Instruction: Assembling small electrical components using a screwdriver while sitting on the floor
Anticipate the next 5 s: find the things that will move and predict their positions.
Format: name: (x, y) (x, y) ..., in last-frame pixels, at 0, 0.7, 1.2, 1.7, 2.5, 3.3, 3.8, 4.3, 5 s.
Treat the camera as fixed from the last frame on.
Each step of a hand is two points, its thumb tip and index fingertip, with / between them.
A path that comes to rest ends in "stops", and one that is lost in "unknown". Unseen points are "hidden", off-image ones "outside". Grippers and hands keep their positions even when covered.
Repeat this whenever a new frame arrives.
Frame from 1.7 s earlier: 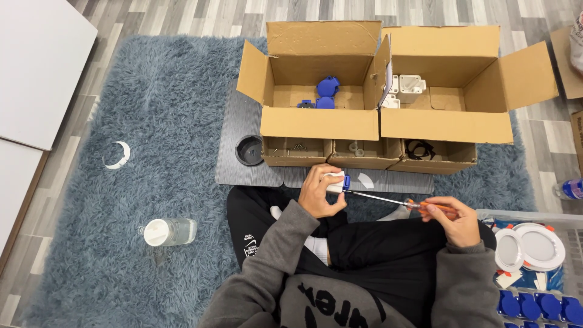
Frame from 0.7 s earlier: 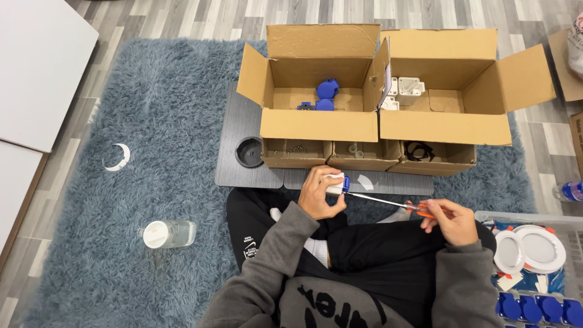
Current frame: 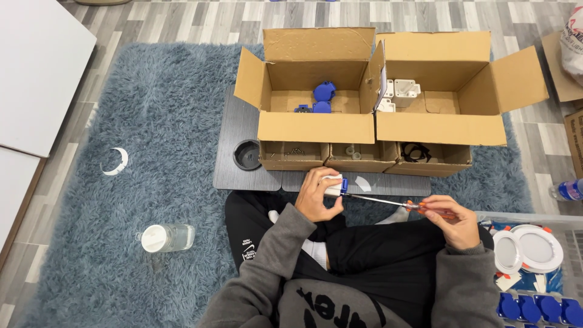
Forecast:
left hand: (340, 197)/(340, 180) (344, 194)/(339, 181) (346, 190)/(346, 185) (317, 163)/(316, 156) (348, 194)/(345, 176) (336, 195)/(343, 183) (350, 199)/(343, 182) (347, 196)/(345, 185) (344, 193)/(345, 186)
right hand: (426, 213)/(427, 207) (431, 210)/(427, 205) (438, 210)/(434, 206) (439, 212)/(436, 207) (445, 210)/(439, 204) (442, 210)/(439, 208) (433, 207)/(430, 205) (429, 202)/(418, 211) (425, 201)/(417, 216)

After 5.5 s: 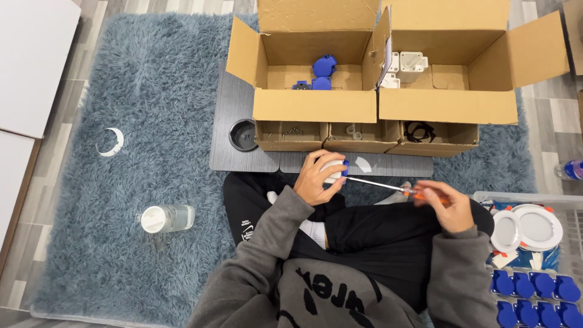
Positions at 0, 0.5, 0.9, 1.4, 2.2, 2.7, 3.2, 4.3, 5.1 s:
right hand: (421, 191)/(417, 182) (423, 194)/(425, 181) (424, 193)/(425, 185) (426, 193)/(425, 187) (423, 198)/(427, 187) (422, 195)/(425, 186) (430, 190)/(427, 186) (430, 189)/(423, 187) (434, 195)/(431, 189)

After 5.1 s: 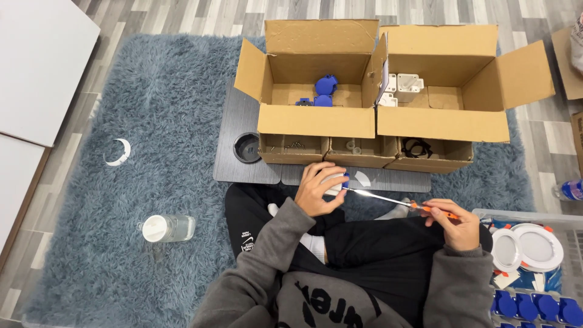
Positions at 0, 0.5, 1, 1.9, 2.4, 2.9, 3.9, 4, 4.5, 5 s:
left hand: (344, 187)/(347, 180) (350, 192)/(352, 187) (313, 149)/(319, 140) (345, 192)/(347, 167) (346, 189)/(348, 175) (349, 189)/(349, 183) stops
right hand: (432, 209)/(429, 204) (435, 208)/(431, 204) (440, 207)/(434, 200) (447, 210)/(442, 200) (450, 209)/(443, 200) (443, 208)/(437, 201) (428, 214)/(429, 200) (438, 207)/(427, 195) (427, 211)/(427, 197) (427, 209)/(430, 198)

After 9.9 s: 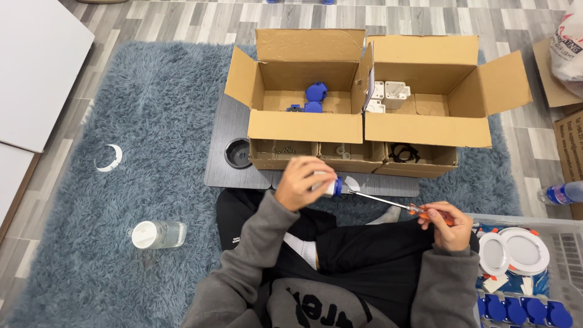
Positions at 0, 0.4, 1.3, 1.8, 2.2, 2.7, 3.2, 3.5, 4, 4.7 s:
orange-handled screwdriver: (403, 206) (403, 205) (401, 197) (400, 204) (397, 205) (395, 205) stops
left hand: (331, 178)/(333, 177) (305, 155)/(303, 156) (337, 196)/(337, 172) (335, 197)/(338, 181) (339, 195)/(337, 186) stops
right hand: (432, 209)/(428, 205) (431, 209)/(428, 204) (434, 210)/(431, 198) (435, 209)/(430, 200) (434, 208)/(429, 202) (428, 208)/(423, 203) (424, 207)/(418, 205) (418, 207)/(414, 204) (414, 210)/(412, 201) (411, 210)/(411, 202)

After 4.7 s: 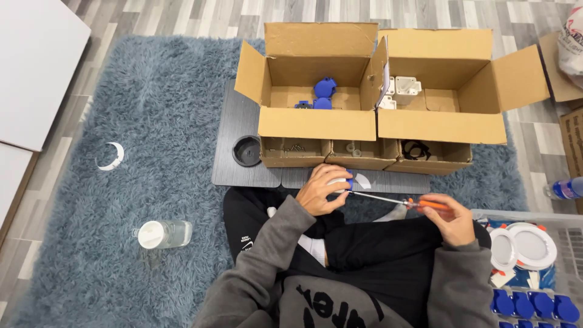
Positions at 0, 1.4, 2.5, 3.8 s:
right hand: (423, 208)/(423, 200) (433, 198)/(421, 206) (418, 208)/(419, 196) (437, 204)/(436, 202)

